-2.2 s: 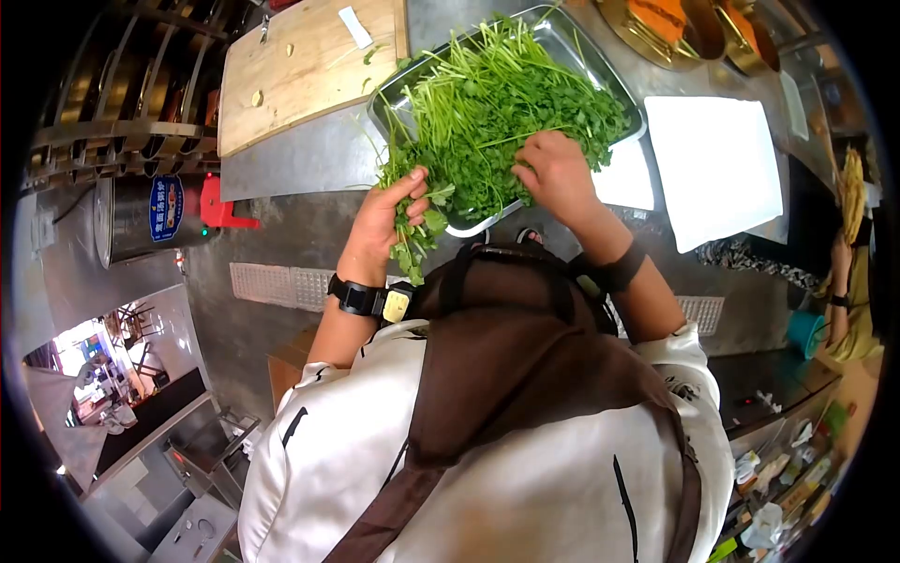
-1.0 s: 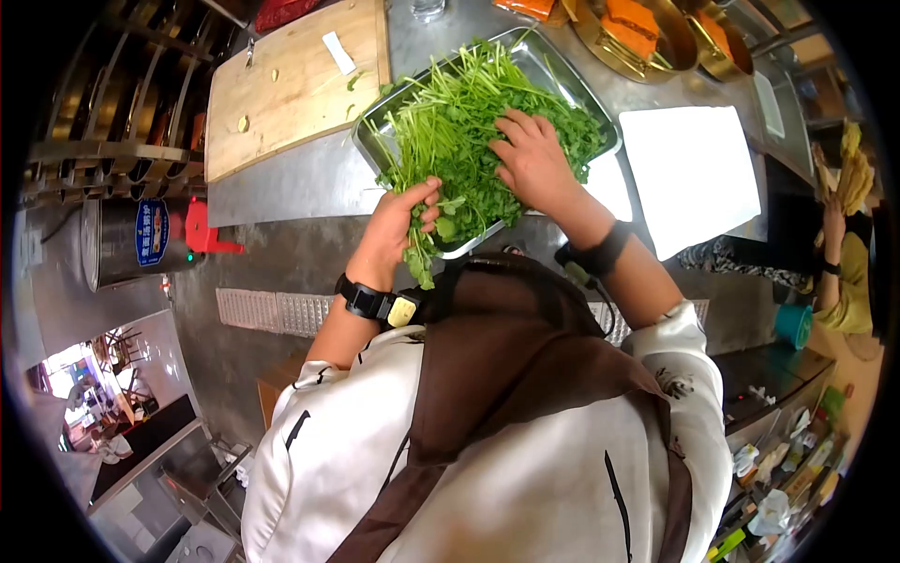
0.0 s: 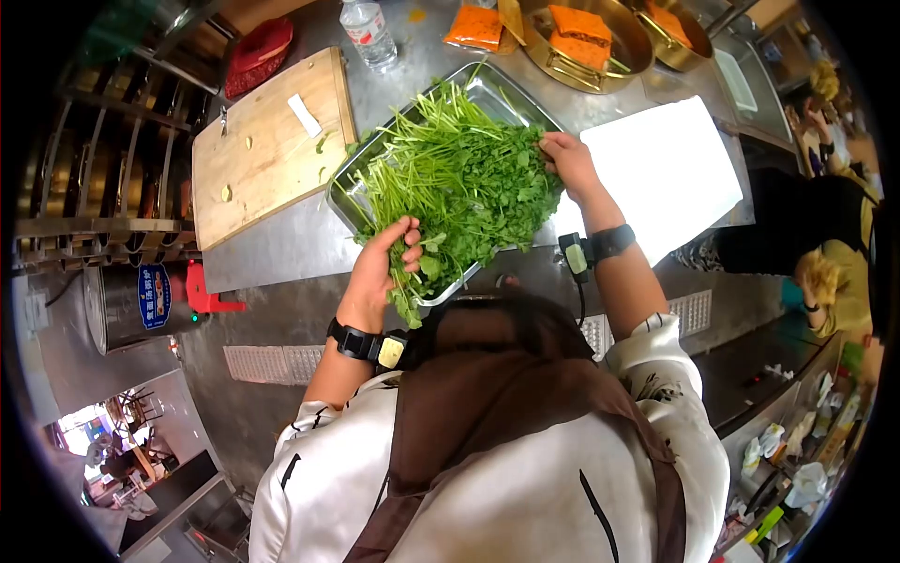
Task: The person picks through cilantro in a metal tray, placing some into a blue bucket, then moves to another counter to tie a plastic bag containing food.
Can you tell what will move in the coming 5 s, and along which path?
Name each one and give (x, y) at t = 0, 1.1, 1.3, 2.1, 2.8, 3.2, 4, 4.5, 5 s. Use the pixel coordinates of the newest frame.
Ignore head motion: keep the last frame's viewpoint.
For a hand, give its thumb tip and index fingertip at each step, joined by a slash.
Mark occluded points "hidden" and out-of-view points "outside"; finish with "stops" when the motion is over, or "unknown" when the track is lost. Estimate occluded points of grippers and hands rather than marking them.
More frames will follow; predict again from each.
small bunch of cilantro sprigs: (405, 265) (431, 252) (448, 255) (444, 274) (398, 293) (387, 297) (394, 303) (388, 311) (375, 309)
left hand: (407, 217)/(416, 221) (439, 200)/(455, 200) (452, 191)/(473, 202) (478, 234)/(468, 230) (414, 267)/(418, 260) (402, 270)/(406, 263) (392, 258)/(409, 249) (383, 266)/(396, 264) (366, 276)/(380, 267)
right hand: (541, 138)/(538, 138) (555, 110)/(550, 112) (494, 204)/(488, 199) (532, 174)/(525, 161) (525, 139)/(520, 138) (459, 193)/(437, 182) (429, 225)/(424, 214) (418, 288)/(392, 268) (433, 238)/(410, 215)

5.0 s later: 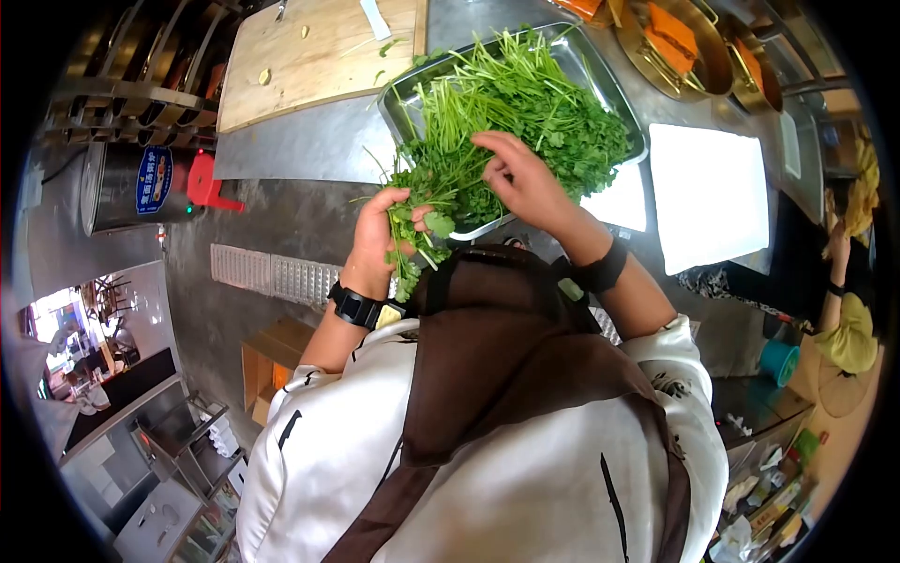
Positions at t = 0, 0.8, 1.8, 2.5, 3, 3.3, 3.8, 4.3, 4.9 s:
small bunch of cilantro sprigs: (408, 225) (428, 228) (425, 229) (476, 223) (500, 212) (531, 207) stops
left hand: (409, 188)/(425, 182) (447, 215)/(451, 215) (428, 183)/(434, 197) (498, 154)/(491, 167) (530, 151)/(524, 163) (561, 158)/(564, 160) (576, 127)/(573, 149) (543, 151)/(556, 156) (553, 148)/(552, 158)
right hand: (494, 169)/(479, 137) (480, 207)/(482, 202) (610, 108)/(614, 116) (609, 122)/(614, 126) (655, 118)/(656, 119) (635, 131)/(641, 121) (600, 172)/(611, 167) (588, 183)/(592, 168) (575, 161)/(568, 151)

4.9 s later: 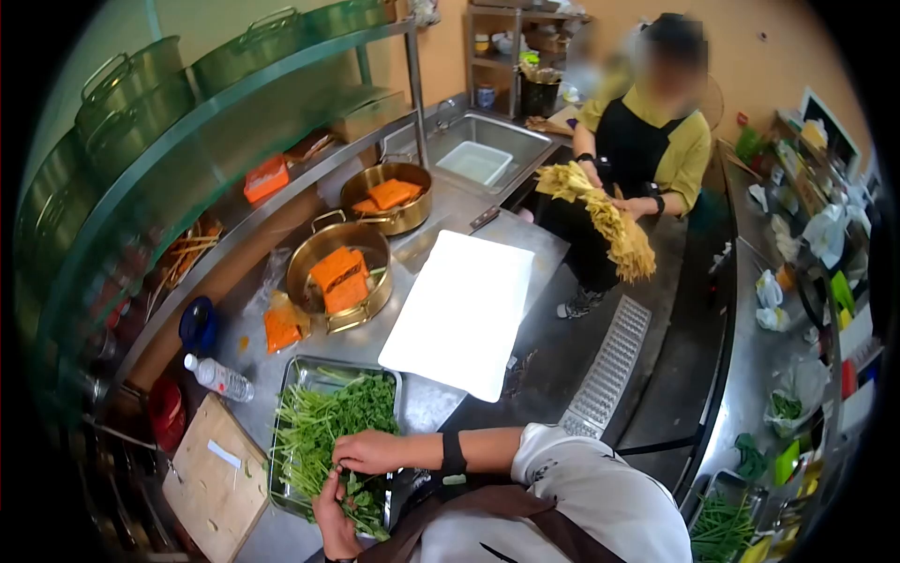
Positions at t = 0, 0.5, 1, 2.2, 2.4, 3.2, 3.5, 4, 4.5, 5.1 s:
small bunch of cilantro sprigs: (359, 500) (349, 510) (336, 510) (323, 555) (315, 551) (323, 532) (339, 525) (338, 509) (356, 502) (321, 549)
left hand: (330, 469)/(340, 470) (324, 481)/(326, 491) (309, 488)/(311, 484) (297, 539)/(305, 533) (295, 534)/(303, 529) (298, 508)/(306, 498) (311, 502)/(316, 492) (308, 486)/(317, 487) (324, 470)/(335, 466) (290, 535)/(301, 534)
right hand: (345, 462)/(340, 459) (332, 470)/(329, 464) (310, 471)/(310, 468) (326, 472)/(327, 472) (327, 464)/(325, 463) (305, 455)/(305, 456) (322, 491)/(321, 486) (345, 489)/(343, 483) (342, 468)/(333, 469) (346, 457)/(341, 453)

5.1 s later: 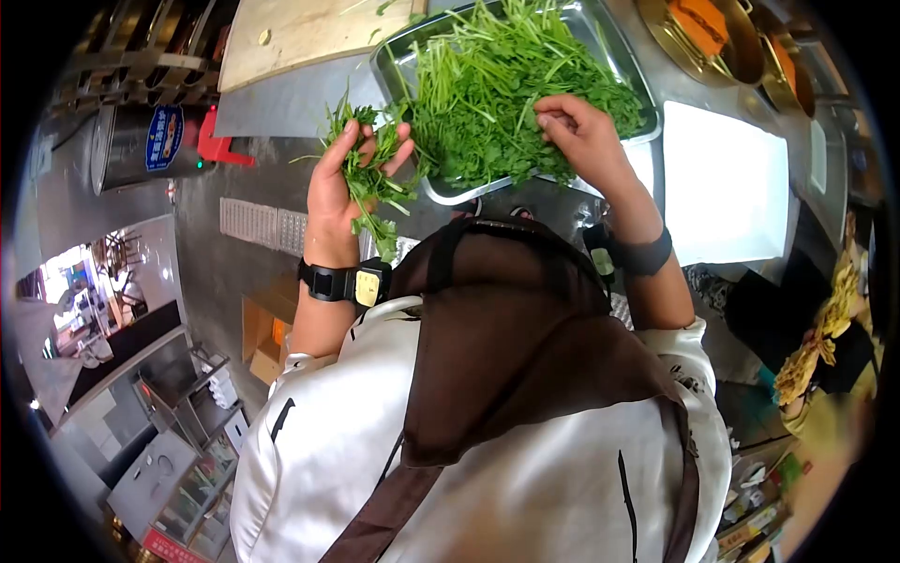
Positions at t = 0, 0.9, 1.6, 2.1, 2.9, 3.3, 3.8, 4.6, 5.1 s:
small bunch of cilantro sprigs: (366, 172) (328, 163) (333, 165) (336, 160) (338, 172) (326, 174) (325, 184) (333, 176) (338, 174)
left hand: (349, 118)/(366, 129) (330, 121)/(340, 125) (338, 124)/(349, 128) (328, 115)/(353, 122) (333, 125)/(350, 132) (323, 133)/(335, 136) (323, 143)/(334, 148) (334, 134)/(344, 139) (340, 129)/(349, 135)
right hand: (543, 117)/(540, 106) (499, 76)/(501, 62) (526, 84)/(522, 73) (451, 152)/(447, 144) (499, 133)/(500, 115) (485, 121)/(484, 107) (435, 92)/(428, 88) (455, 104)/(455, 104) (446, 104)/(459, 103)

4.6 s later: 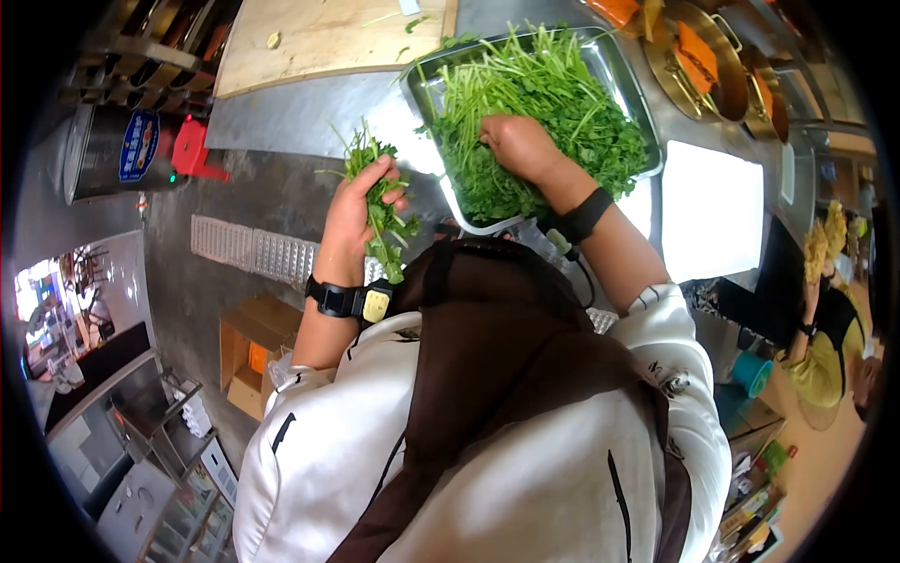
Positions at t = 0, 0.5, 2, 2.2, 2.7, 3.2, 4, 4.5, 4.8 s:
small bunch of cilantro sprigs: (378, 200) (385, 199) (410, 184) (410, 187) (419, 186) (414, 189) (405, 193) (442, 205) (456, 204)
left hand: (384, 155)/(392, 161) (390, 151)/(398, 158) (419, 139)/(423, 148) (420, 140)/(424, 149) (432, 138)/(435, 147) unknown
right hand: (492, 135)/(491, 135) (493, 136)/(502, 136) (536, 193)/(528, 170) (568, 144)/(583, 116) (508, 203)/(503, 185) (601, 137)/(606, 122) (570, 160)/(569, 151) (578, 160)/(575, 158) (589, 143)/(585, 144)

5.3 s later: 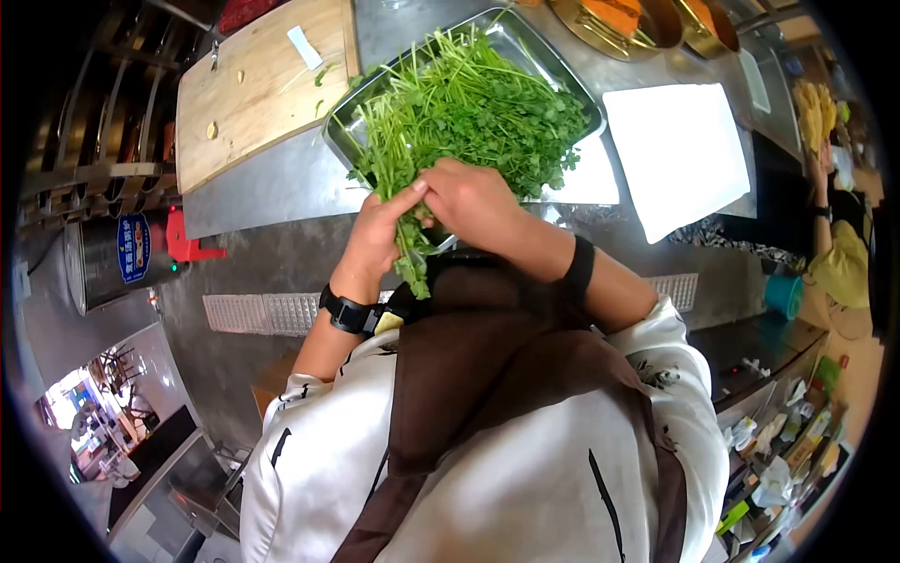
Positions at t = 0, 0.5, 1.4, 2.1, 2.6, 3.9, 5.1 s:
small bunch of cilantro sprigs: (408, 228) (369, 231) (352, 241) (360, 234) (357, 241) (391, 212) (388, 219)
left hand: (417, 180)/(428, 175) (365, 187)/(374, 187) (344, 201)/(353, 200) (354, 192)/(362, 193) (348, 196)/(356, 198) (388, 167)/(402, 166) (389, 172)/(397, 171)
right hand: (428, 194)/(434, 188) (452, 158)/(458, 147) (519, 104)/(526, 73) (513, 127)/(514, 111) (500, 115)/(503, 93) (438, 150)/(433, 139) (568, 64)/(564, 64)

